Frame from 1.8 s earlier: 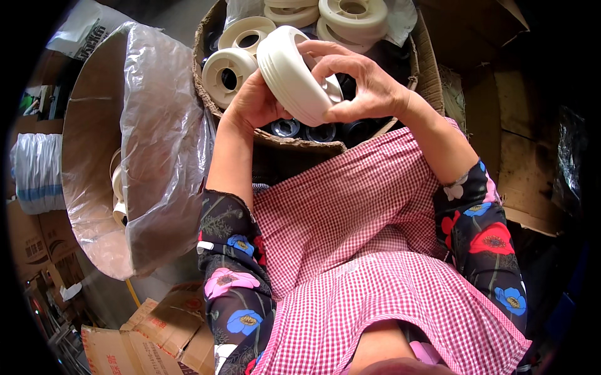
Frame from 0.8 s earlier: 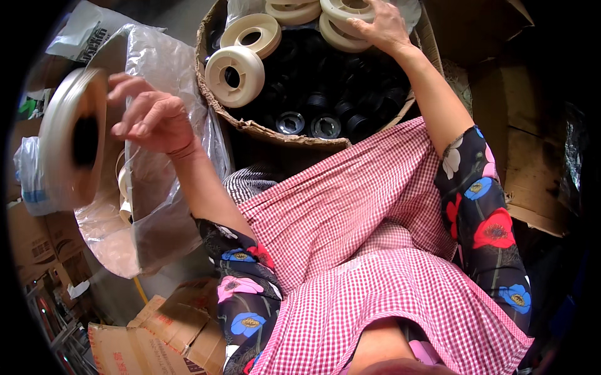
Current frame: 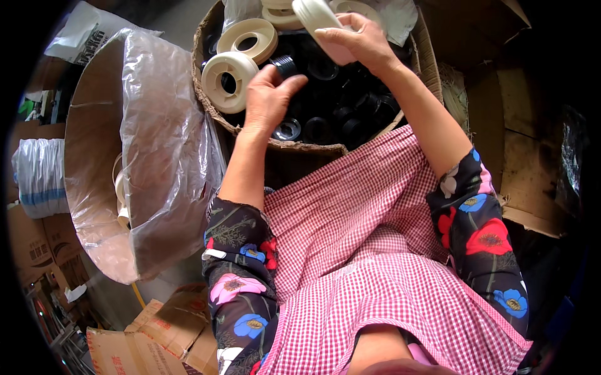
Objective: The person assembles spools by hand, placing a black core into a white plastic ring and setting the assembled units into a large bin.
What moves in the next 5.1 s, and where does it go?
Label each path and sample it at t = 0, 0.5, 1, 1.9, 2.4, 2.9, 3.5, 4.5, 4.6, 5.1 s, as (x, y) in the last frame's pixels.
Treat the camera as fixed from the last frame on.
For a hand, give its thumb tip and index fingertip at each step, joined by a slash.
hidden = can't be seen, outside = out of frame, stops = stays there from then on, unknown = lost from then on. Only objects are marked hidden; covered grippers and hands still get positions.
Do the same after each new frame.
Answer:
white plastic ring: (322, 25) (297, 61) (300, 63) (318, 88) (299, 68) (295, 88) (293, 68) (86, 193) (103, 198) (123, 208)
white plastic ring: (359, 15) (359, 15) (359, 15) (359, 15) (359, 15) (359, 15) (359, 15) (360, 22) (356, 19) (348, 30)
black threaded core: (284, 67) (282, 59) (278, 70) (302, 81) (305, 83) (308, 87) (306, 66) (83, 189) (102, 200) hidden
left hand: (307, 82)/(297, 77) (294, 60)/(279, 49) (291, 59)/(291, 50) (316, 98)/(307, 67) (282, 57)/(295, 58) (272, 62)/(300, 59) (266, 59)/(287, 52) (290, 102)/(293, 98) (331, 113)/(322, 110) (317, 122)/(314, 118)
right hand: (324, 29)/(332, 26) (318, 49)/(301, 47) (315, 66)/(298, 35) (310, 75)/(308, 85) (311, 70)/(298, 42) (329, 88)/(312, 93) (313, 75)/(290, 48) (344, 45)/(360, 24) (342, 47)/(358, 24) (345, 51)/(356, 34)

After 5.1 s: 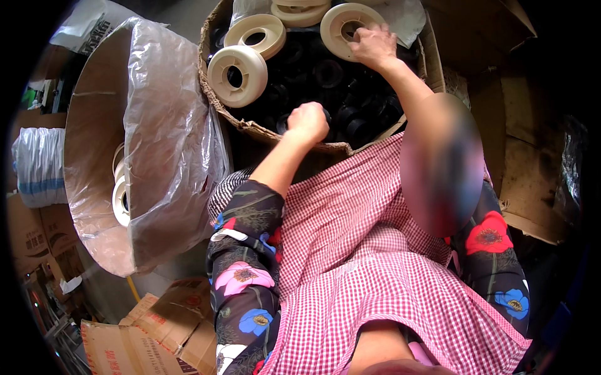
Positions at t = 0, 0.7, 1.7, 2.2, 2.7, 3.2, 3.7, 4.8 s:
white plastic ring: (352, 31) (336, 35) (301, 60) (306, 68) (81, 189) hidden hidden hidden
white plastic ring: hidden (343, 18) (343, 18) (343, 18) (362, 22) (337, 29) (307, 31) (301, 55)
black threaded core: (324, 116) (274, 56) (278, 65) (285, 63) hidden hidden hidden hidden
black threaded core: hidden hidden hidden hidden hidden hidden (309, 40) (289, 56)
left hand: (319, 121)/(317, 117) (286, 65)/(275, 60) (289, 54)/(290, 49) (298, 71)/(284, 52) (229, 66)/(245, 55) (298, 133)/(292, 122) (287, 64)/(288, 54) (303, 62)/(293, 47)
right hand: (349, 52)/(360, 35) (327, 48)/(346, 37) (313, 66)/(303, 35) (318, 53)/(325, 67) (368, 49)/(368, 41) (346, 20)/(340, 12) (323, 28)/(321, 34) (316, 40)/(302, 32)

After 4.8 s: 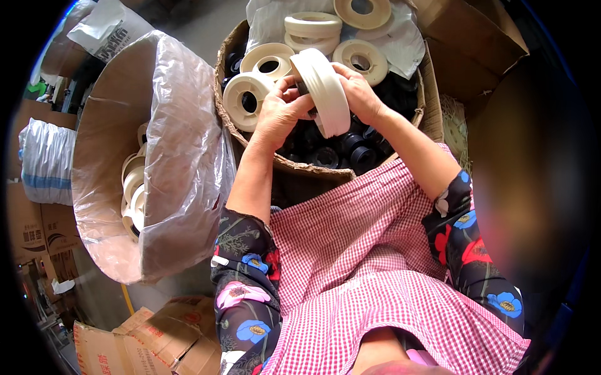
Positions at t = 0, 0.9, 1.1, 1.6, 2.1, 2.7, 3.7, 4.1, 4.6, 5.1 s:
white plastic ring: (322, 92) (166, 86) (114, 154) hidden hidden hidden hidden hidden hidden hidden
white plastic ring: (360, 62) (359, 62) (362, 62) (346, 71) (327, 79) (324, 85) (92, 140) (154, 210) stops
white plastic ring: (362, 7) (362, 7) (362, 7) (362, 7) (362, 7) (362, 7) (362, 7) (362, 7) (375, 0) (305, 118)
black threaded core: (302, 87) (142, 134) (105, 155) hidden hidden hidden hidden hidden hidden hidden
black threaded core: hidden hidden hidden (327, 98) (310, 78) (307, 82) (94, 152) (149, 215) stops
left hand: (316, 94)/(306, 78) (159, 109)/(179, 69) (265, 75)/(286, 79) (336, 105)/(326, 103) (320, 80)/(302, 64) (321, 90)/(306, 70) (147, 128)/(160, 91) (381, 147)/(377, 128) (400, 147)/(399, 130) (381, 130)/(383, 124)
right hand: (328, 73)/(315, 65) (356, 75)/(365, 64) (351, 88)/(361, 62) (340, 80)/(353, 72) (347, 63)/(326, 66) (339, 54)/(319, 69) (344, 78)/(347, 79) (364, 41)/(366, 33) (387, 22)/(383, 15) (389, 76)/(377, 65)

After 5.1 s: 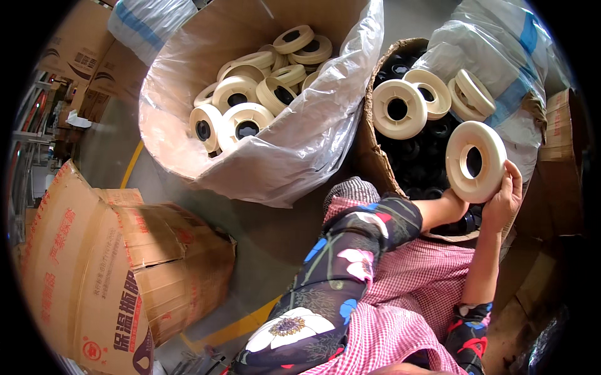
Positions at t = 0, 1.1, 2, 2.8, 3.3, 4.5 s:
white plastic ring: (475, 161) (446, 146) (441, 145) (432, 158) (426, 143) (221, 72)
white plastic ring: (398, 109) (398, 109) (398, 109) (398, 109) (398, 109) (447, 130)
black threaded core: (473, 162) (413, 138) (410, 134) (414, 147) (410, 131) (222, 70)
left hand: (464, 201)/(467, 198) (436, 123)/(434, 125) (449, 138)/(440, 133) (449, 154)/(438, 138) (447, 142)/(439, 127) (416, 126)/(406, 116)
right hand: (507, 172)/(505, 161) (443, 147)/(432, 146) (451, 145)/(451, 130) (446, 150)/(436, 154) (441, 154)/(438, 166) (475, 129)/(461, 125)

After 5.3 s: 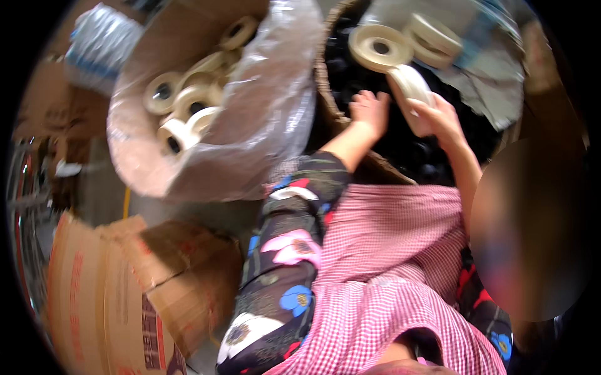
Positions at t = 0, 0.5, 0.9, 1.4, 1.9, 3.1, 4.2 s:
white plastic ring: (412, 99) (415, 101) (424, 92) (420, 98) (421, 103) (183, 77) hidden
white plastic ring: (435, 35) (435, 35) (435, 35) (435, 35) (435, 35) (435, 35) (448, 50)
black threaded core: hidden (395, 87) (408, 84) (402, 91) hidden (181, 74) hidden
left hand: (379, 115)/(377, 98) (388, 73)/(390, 71) (419, 88)/(410, 71) (416, 97)/(407, 80) (418, 102)/(413, 85) (389, 137)/(385, 118) (415, 65)/(411, 70)
right hand: (411, 101)/(414, 99) (434, 93)/(408, 90) (449, 89)/(421, 82) (445, 84)/(422, 80) (429, 90)/(419, 116) (437, 61)/(443, 53) (441, 67)/(453, 63)

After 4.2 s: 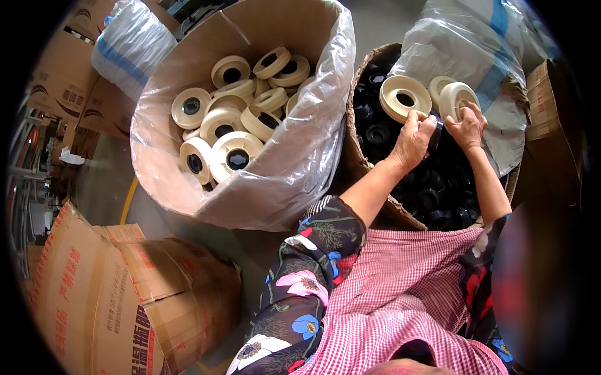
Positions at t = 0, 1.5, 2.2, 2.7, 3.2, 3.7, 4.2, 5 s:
white plastic ring: (459, 103) (444, 151) (205, 110) (205, 103) stops
white plastic ring: (405, 98) (405, 98) (407, 99) (441, 140) (448, 156) (449, 155) (442, 157) (294, 23)
black threaded core: (434, 134) (432, 144) (209, 108) hidden hidden hidden hidden hidden
black threaded core: hidden hidden hidden (392, 135) (442, 144) (433, 153) (424, 155) (295, 31)
left hand: (433, 119)/(428, 122) (444, 145)/(437, 131) (398, 144)/(391, 133) (391, 138)/(385, 133) (448, 150)/(444, 129) (445, 144)/(440, 139) (437, 133)/(442, 148) (329, 63)/(360, 55)
right hand: (451, 118)/(461, 114) (445, 148)/(440, 159) (408, 118)/(412, 113) (482, 131)/(474, 122) (452, 152)/(442, 146) (454, 154)/(457, 136) (449, 160)/(452, 145) (450, 134)/(448, 138)

